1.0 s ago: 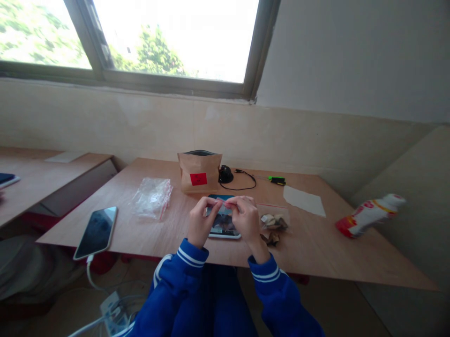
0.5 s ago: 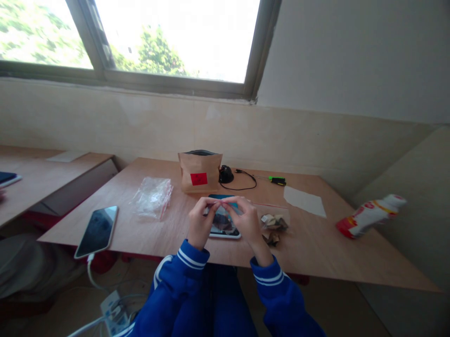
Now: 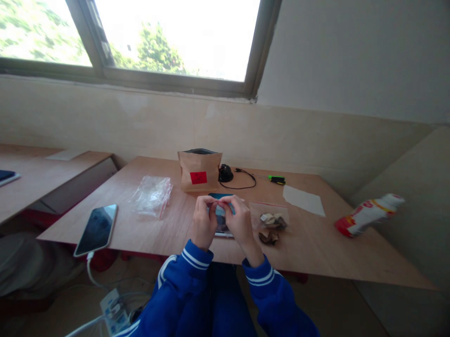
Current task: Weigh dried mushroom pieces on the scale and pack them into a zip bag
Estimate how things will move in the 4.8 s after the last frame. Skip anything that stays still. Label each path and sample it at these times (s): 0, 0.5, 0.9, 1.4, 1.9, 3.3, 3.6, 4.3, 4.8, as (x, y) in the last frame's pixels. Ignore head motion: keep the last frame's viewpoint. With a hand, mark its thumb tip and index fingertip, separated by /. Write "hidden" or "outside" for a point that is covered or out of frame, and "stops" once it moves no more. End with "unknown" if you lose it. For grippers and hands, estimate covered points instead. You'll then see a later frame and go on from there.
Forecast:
clear zip bag of dried mushrooms: (221, 218) (219, 218) (219, 218) (220, 218) (219, 222) (211, 228) (206, 230) (258, 215) (268, 215)
left hand: (214, 202)/(215, 203) (211, 204)/(212, 204) (203, 201)/(205, 204) (216, 207)/(215, 206) (219, 210)/(219, 210) (187, 204)/(193, 215) (180, 206)/(185, 214) (239, 232)/(236, 225) (217, 242)/(217, 243)
right hand: (223, 202)/(219, 204) (222, 203)/(218, 209) (222, 208)/(223, 209) (230, 204)/(228, 209) (226, 205)/(223, 214) (235, 217)/(226, 223) (228, 220)/(223, 227) (275, 212)/(273, 212) (282, 206)/(294, 197)

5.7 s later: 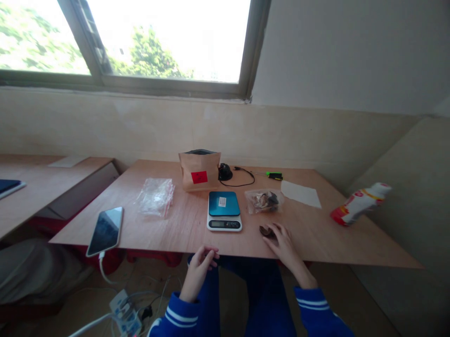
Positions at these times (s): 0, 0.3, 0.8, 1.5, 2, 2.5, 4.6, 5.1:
brown paper pouch with red label: (200, 170) (200, 170) (200, 170) (200, 170) (200, 170) (206, 176) (192, 191) (190, 192)
curled dried mushroom piece: (266, 231) (264, 226) (224, 200) stops
small dark dried mushroom piece: (272, 234) (272, 234) (272, 234) (243, 203) (233, 206) stops
left hand: (216, 250)/(216, 252) (210, 251)/(211, 252) (198, 252)/(201, 254) (202, 250)/(204, 251) (196, 209)/(199, 203) (201, 173)/(205, 171) (207, 204)/(209, 204) (207, 202)/(204, 194)
right hand: (266, 236)/(265, 227) (268, 228)/(264, 224) (223, 199)/(221, 194) (243, 208)/(239, 207) (271, 269)/(265, 264) (250, 246)/(239, 243) unknown

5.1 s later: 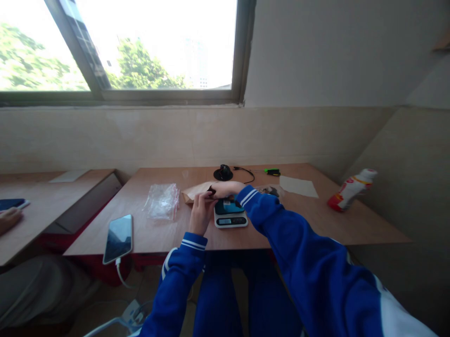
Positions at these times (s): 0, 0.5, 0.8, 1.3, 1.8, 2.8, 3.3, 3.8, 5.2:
brown paper pouch with red label: (198, 193) (198, 191) (202, 189) (204, 183) (200, 183) (194, 193) (195, 193) (194, 194) (200, 187)
handful of dried mushroom pieces: hidden (217, 190) (230, 190) (225, 206) stops
left hand: (215, 200)/(212, 193) (213, 198)/(209, 192) (208, 194)/(206, 190) (201, 182)/(203, 180) (191, 178)/(194, 176) (203, 199)/(207, 195) (205, 201)/(207, 197) (202, 202)/(204, 203) (198, 189)/(197, 190)

